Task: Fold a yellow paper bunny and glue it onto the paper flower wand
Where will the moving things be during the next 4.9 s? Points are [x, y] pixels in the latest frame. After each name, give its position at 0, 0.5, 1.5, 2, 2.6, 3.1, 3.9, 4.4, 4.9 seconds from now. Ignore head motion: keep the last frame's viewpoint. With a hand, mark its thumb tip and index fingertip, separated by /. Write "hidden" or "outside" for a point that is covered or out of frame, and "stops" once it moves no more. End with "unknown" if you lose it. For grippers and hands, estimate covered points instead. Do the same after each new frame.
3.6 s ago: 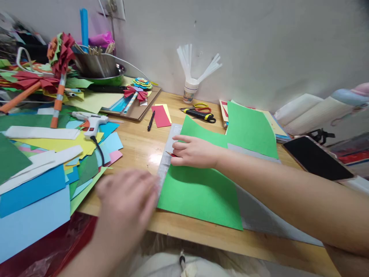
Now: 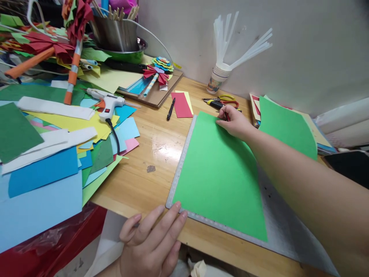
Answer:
left hand: [176, 237]/[188, 214] [175, 236]/[187, 214] [176, 233]/[188, 213] [176, 231]/[188, 213] [180, 228]/[191, 207] [180, 229]/[188, 210] [187, 227]/[196, 207] [201, 244]/[202, 207] [200, 245]/[199, 210]

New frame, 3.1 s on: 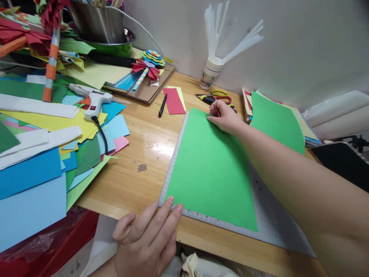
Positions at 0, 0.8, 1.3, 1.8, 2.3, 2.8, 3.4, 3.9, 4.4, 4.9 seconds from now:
left hand: [171, 228]/[180, 208] [179, 225]/[188, 205] [194, 241]/[195, 205] [191, 242]/[191, 208] [171, 232]/[178, 207] [169, 231]/[176, 208] [170, 230]/[177, 207] [172, 229]/[178, 209] [179, 226]/[182, 208] [179, 228]/[186, 206]

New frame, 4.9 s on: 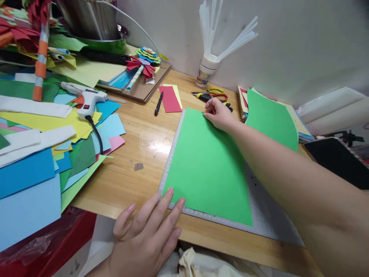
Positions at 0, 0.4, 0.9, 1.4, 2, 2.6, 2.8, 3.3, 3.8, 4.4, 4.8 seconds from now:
red pen: [212, 108] [212, 106] [191, 171] [197, 118] [187, 137] [188, 138] [187, 138] [188, 137] [193, 130] [236, 183] [246, 220]
left hand: [176, 225]/[183, 203] [177, 222]/[184, 202] [179, 222]/[185, 203] [185, 203]/[188, 190] [185, 200]/[186, 192] [185, 197]/[187, 191] [185, 198]/[187, 191] [185, 198]/[187, 192] [185, 199]/[188, 193] [191, 196]/[187, 196] [189, 197]/[186, 195]
right hand: [204, 116]/[207, 109] [204, 112]/[206, 102] [183, 189]/[184, 180] [196, 111]/[184, 120] [179, 141]/[183, 145] [179, 142]/[183, 145] [178, 143]/[183, 146] [180, 141]/[184, 145] [184, 130]/[189, 135] [228, 178]/[223, 183] [229, 215]/[230, 221]

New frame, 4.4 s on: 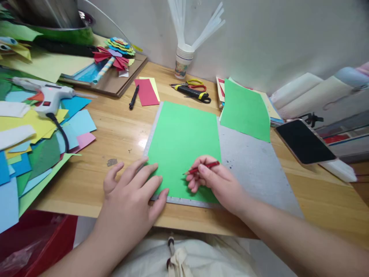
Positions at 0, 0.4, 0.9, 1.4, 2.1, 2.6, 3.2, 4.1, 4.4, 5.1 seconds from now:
red pen: [203, 168] [213, 201] [212, 203] [211, 203] [210, 202] [256, 187] [261, 149] [267, 147] stops
left hand: [164, 186]/[162, 187] [164, 187]/[161, 186] [163, 187]/[161, 186] [164, 187]/[161, 187] [163, 188]/[161, 186] [157, 190]/[159, 180] [139, 171]/[135, 150] [137, 145]/[145, 144] [141, 152]/[151, 149] [148, 168]/[150, 156]
right hand: [197, 164]/[195, 170] [202, 199]/[202, 204] [199, 202]/[199, 206] [199, 200]/[201, 205] [199, 200]/[199, 206] [245, 179]/[234, 173] [268, 149]/[258, 139] [255, 158]/[248, 149] [243, 157]/[235, 147] [255, 156]/[244, 147]

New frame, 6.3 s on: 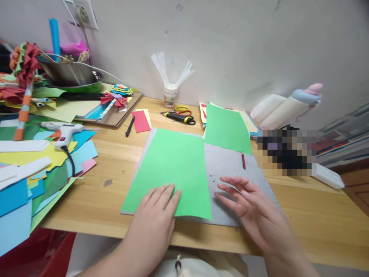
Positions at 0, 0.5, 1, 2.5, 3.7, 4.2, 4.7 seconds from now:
green paper sheet: [173, 169] [175, 177] [166, 111] [198, 201] [212, 197] [183, 174] [191, 170]
left hand: [165, 212]/[181, 193] [163, 220]/[182, 199] [131, 167]/[138, 155] [160, 225]/[176, 209] unknown
right hand: [241, 189]/[233, 181] [226, 198]/[223, 189] [200, 215]/[206, 189] [259, 218]/[243, 210] [270, 248]/[242, 229] [218, 210]/[204, 189] [220, 164]/[214, 157]

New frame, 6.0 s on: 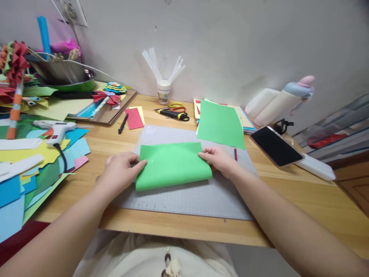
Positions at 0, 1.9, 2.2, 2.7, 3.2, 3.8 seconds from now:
green paper sheet: [173, 165] [177, 165] [180, 163] [180, 173] [175, 171] [173, 174]
left hand: [148, 161]/[139, 169] [145, 118]/[144, 117] [175, 153]/[169, 144] [178, 169]/[174, 174] [173, 164]/[168, 160] [171, 167]/[168, 164]
right hand: [196, 155]/[199, 157] [205, 148]/[206, 149] [203, 147]/[201, 150] [204, 162]/[195, 151] [205, 161]/[193, 152] [179, 148]/[183, 142]

